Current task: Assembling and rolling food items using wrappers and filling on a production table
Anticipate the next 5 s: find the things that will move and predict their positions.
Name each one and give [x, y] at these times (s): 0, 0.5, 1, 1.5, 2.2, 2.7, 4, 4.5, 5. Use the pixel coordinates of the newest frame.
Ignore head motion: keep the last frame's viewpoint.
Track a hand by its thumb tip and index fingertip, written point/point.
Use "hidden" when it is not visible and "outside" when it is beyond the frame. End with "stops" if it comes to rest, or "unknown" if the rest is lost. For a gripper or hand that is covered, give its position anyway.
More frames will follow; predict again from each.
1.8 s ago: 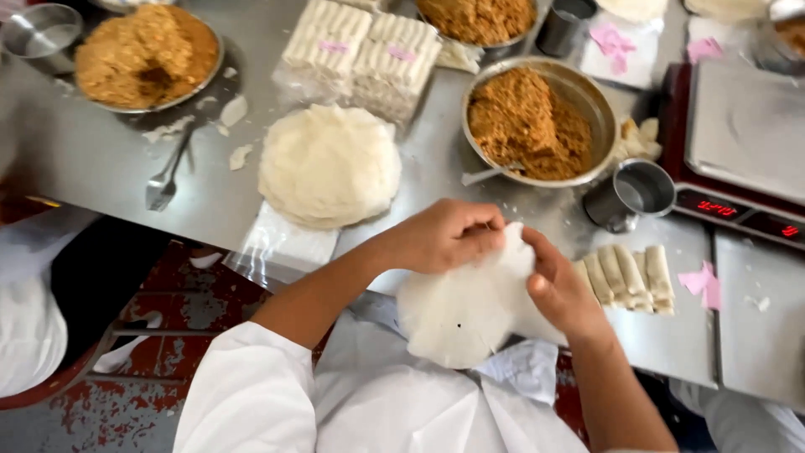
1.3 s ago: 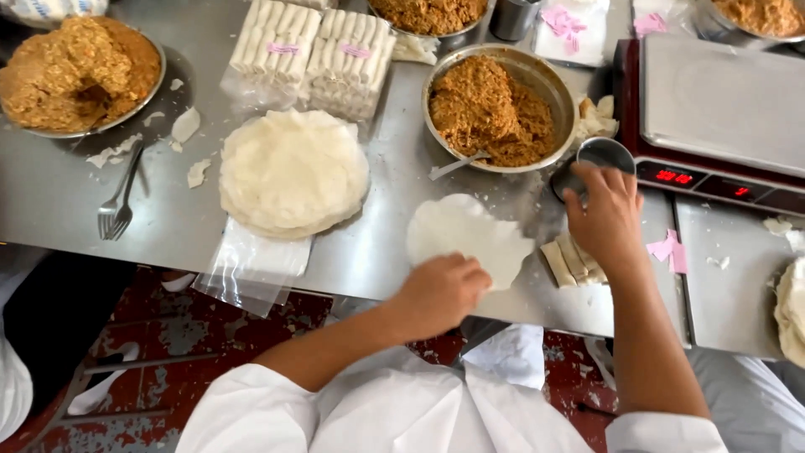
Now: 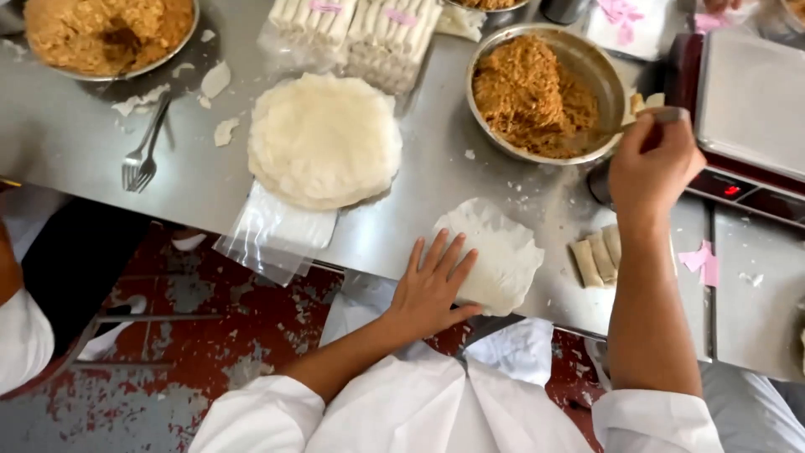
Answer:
thin round spring roll wrapper: [488, 255] [486, 259] [480, 254] [480, 257] [485, 241] [485, 246] [485, 236] [488, 231] [484, 222]
metal fork: [625, 126] [555, 143] [532, 269] [529, 241] [521, 161] stops
left hand: [484, 310]/[475, 252] [464, 315]/[481, 260] [465, 301]/[454, 301] [464, 302]/[462, 301] [479, 272]/[473, 271] [450, 248]/[446, 241] [476, 264]/[486, 247] [468, 250]/[478, 252] [470, 215]/[478, 214]
right hand: [645, 115]/[637, 129] [579, 141]/[564, 140] [566, 261]/[555, 260] [563, 245]/[553, 240] [489, 277]/[491, 267] [525, 260]/[532, 261] [494, 264]/[500, 255] [492, 255]/[492, 248] [498, 212]/[506, 212]

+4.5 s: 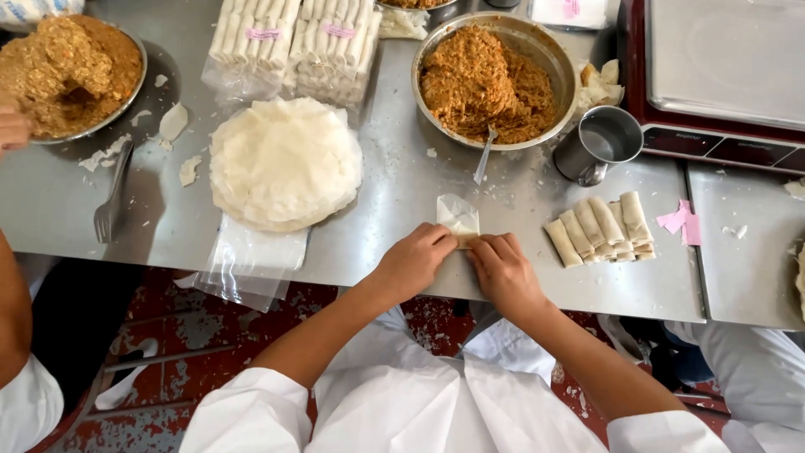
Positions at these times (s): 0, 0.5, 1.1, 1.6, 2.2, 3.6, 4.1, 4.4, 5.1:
thin round spring roll wrapper: [460, 228] [457, 219] [456, 198] [462, 271] [475, 259] hidden hidden hidden hidden
thin round spring roll wrapper: [287, 161] [287, 161] [287, 161] [287, 161] [287, 161] [281, 164] [280, 163] [409, 244] [471, 236]
left hand: [443, 249]/[454, 250] [441, 214]/[449, 212] [443, 199]/[442, 202] [454, 276]/[450, 262] [468, 256]/[467, 241] [303, 158]/[303, 185] [315, 146]/[309, 160] [428, 200]/[425, 207] [458, 290]/[466, 291]
right hand: [467, 251]/[467, 243] [470, 206]/[478, 206] [465, 206]/[468, 195] [475, 279]/[476, 270] [470, 273]/[483, 250] [497, 243]/[489, 239] [493, 245]/[487, 242] [449, 288]/[457, 228] [562, 172]/[588, 140]

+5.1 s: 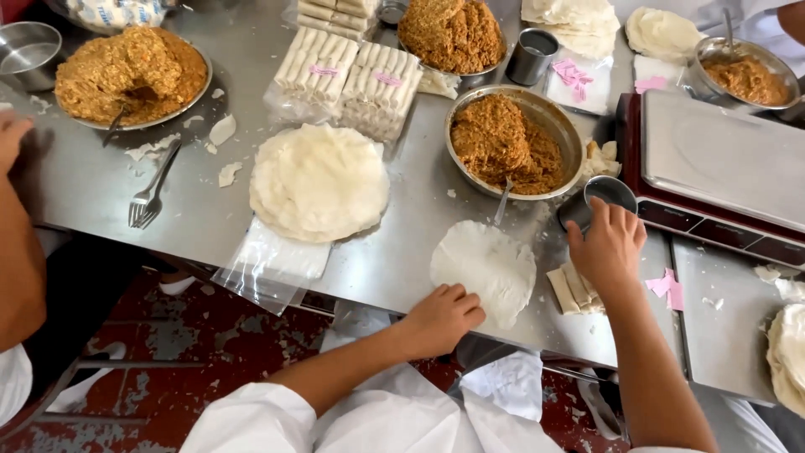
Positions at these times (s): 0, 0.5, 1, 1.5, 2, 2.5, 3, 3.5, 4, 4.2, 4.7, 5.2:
thin round spring roll wrapper: [483, 269] [464, 281] [468, 282] [477, 283] [475, 281] [470, 282] [476, 282] [477, 268] [473, 274] [477, 276] [473, 266] [474, 263]
metal fork: [503, 200] [503, 200] [506, 202] [561, 167] [553, 185] [550, 300] [541, 251] [531, 199] stops
left hand: [467, 317]/[474, 319] [466, 312]/[448, 267] [463, 313]/[445, 264] [463, 315]/[451, 269] [466, 342]/[467, 285] [456, 323]/[449, 326] [461, 302]/[458, 306] [470, 291]/[466, 291] [441, 268]/[434, 266] [439, 297]/[448, 283] [457, 277]/[466, 279] [469, 290]/[476, 277]
right hand: [569, 224]/[594, 200] [470, 285]/[467, 255] [487, 220]/[517, 215] [579, 166]/[573, 165] [577, 187]/[563, 183] [580, 299]/[572, 301] [566, 264]/[551, 253] [476, 301]/[479, 288] [511, 292]/[521, 291] [486, 317]/[495, 293] [487, 282]/[498, 265] [478, 292]/[472, 283]

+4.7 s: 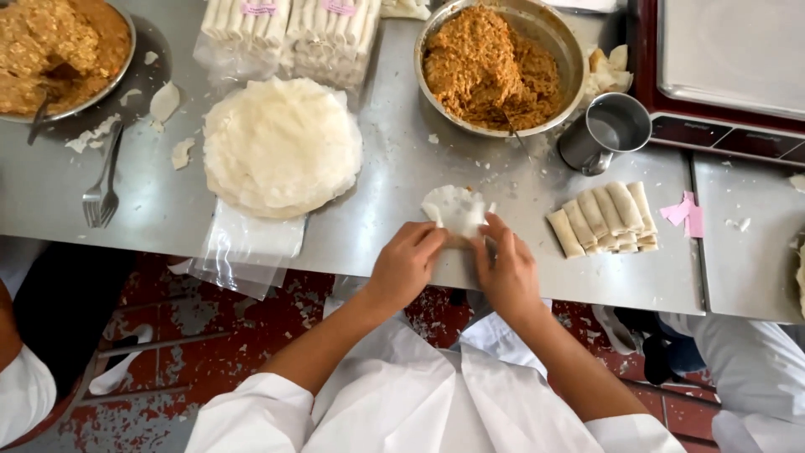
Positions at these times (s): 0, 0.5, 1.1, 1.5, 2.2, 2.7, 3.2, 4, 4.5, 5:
thin round spring roll wrapper: [458, 224] [457, 222] [457, 223] [458, 235] [459, 234] [454, 230] [456, 210] [458, 256] [455, 254] [530, 241]
left hand: [439, 240]/[449, 241] [454, 252]/[460, 237] [453, 259]/[451, 249] [450, 261]/[452, 256] [446, 256]/[447, 251] [442, 223]/[450, 225] [448, 205]/[445, 204] [451, 264]/[445, 243] [459, 255]/[456, 238] [459, 259]/[453, 237]
right hand: [475, 240]/[485, 220] [464, 253]/[456, 245] [467, 239]/[468, 222] [462, 263]/[473, 249] [464, 253]/[465, 243] [468, 221]/[471, 220] [464, 204]/[470, 201] [472, 253]/[474, 246] [451, 263]/[452, 237] [520, 251]/[532, 236]

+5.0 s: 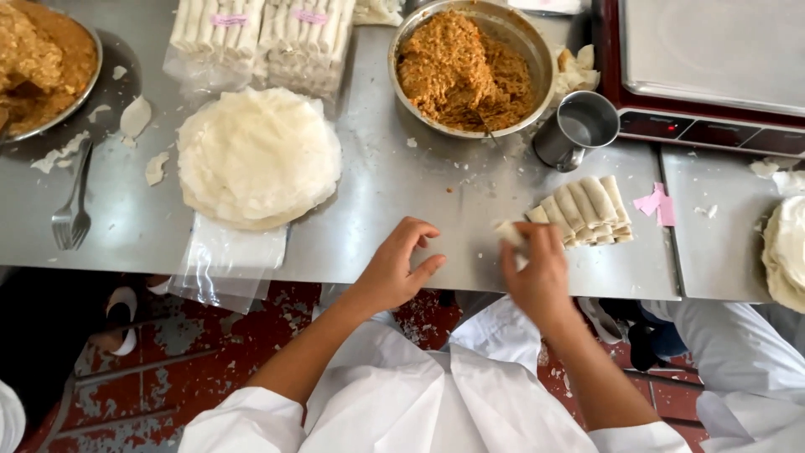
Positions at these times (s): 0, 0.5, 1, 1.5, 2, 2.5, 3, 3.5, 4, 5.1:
thin round spring roll wrapper: [512, 237] [608, 192] [614, 188] hidden hidden hidden hidden hidden hidden hidden
clear plastic bag: [230, 263] [230, 263] [230, 263] [230, 263] [233, 255] [307, 326] [423, 285] [414, 246] [420, 287] [397, 256]
left hand: [443, 258]/[437, 236] [426, 250]/[429, 236] [420, 249]/[425, 248] [304, 300]/[299, 318] [228, 259]/[234, 256] [295, 309]/[305, 308] [399, 272]/[384, 241] [442, 339]/[427, 309] [409, 298]/[406, 293] [442, 309]/[425, 279]
right hand: [503, 247]/[514, 231] [599, 189]/[616, 189] [583, 199]/[570, 193] [491, 222]/[482, 224] [494, 221]/[485, 222] [447, 304]/[436, 242] [462, 281]/[472, 290] [434, 302]/[470, 318] [454, 289]/[482, 300] [474, 284]/[438, 267]

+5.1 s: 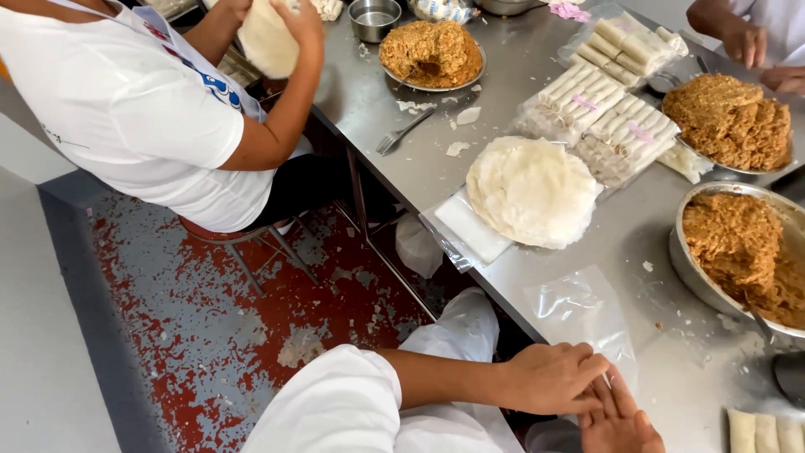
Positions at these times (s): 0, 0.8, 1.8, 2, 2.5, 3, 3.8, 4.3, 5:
clear plastic bag: [585, 330] [603, 346] [657, 387] [671, 392] [684, 411] [689, 442] outside [635, 348] [635, 340]
left hand: [597, 401]/[597, 366] [600, 387]/[598, 379] [613, 446]/[614, 447] [621, 452]/[622, 452] outside outside [597, 387]/[599, 387] [588, 290]/[587, 287] [591, 421]/[602, 386]
right hand: [641, 411]/[608, 370] [630, 410]/[642, 382] [636, 370]/[648, 394] [691, 384]/[699, 363] [681, 413]/[680, 375] [720, 426]/[689, 366] [700, 441]/[640, 390] outside/[665, 398] [649, 424]/[605, 383]

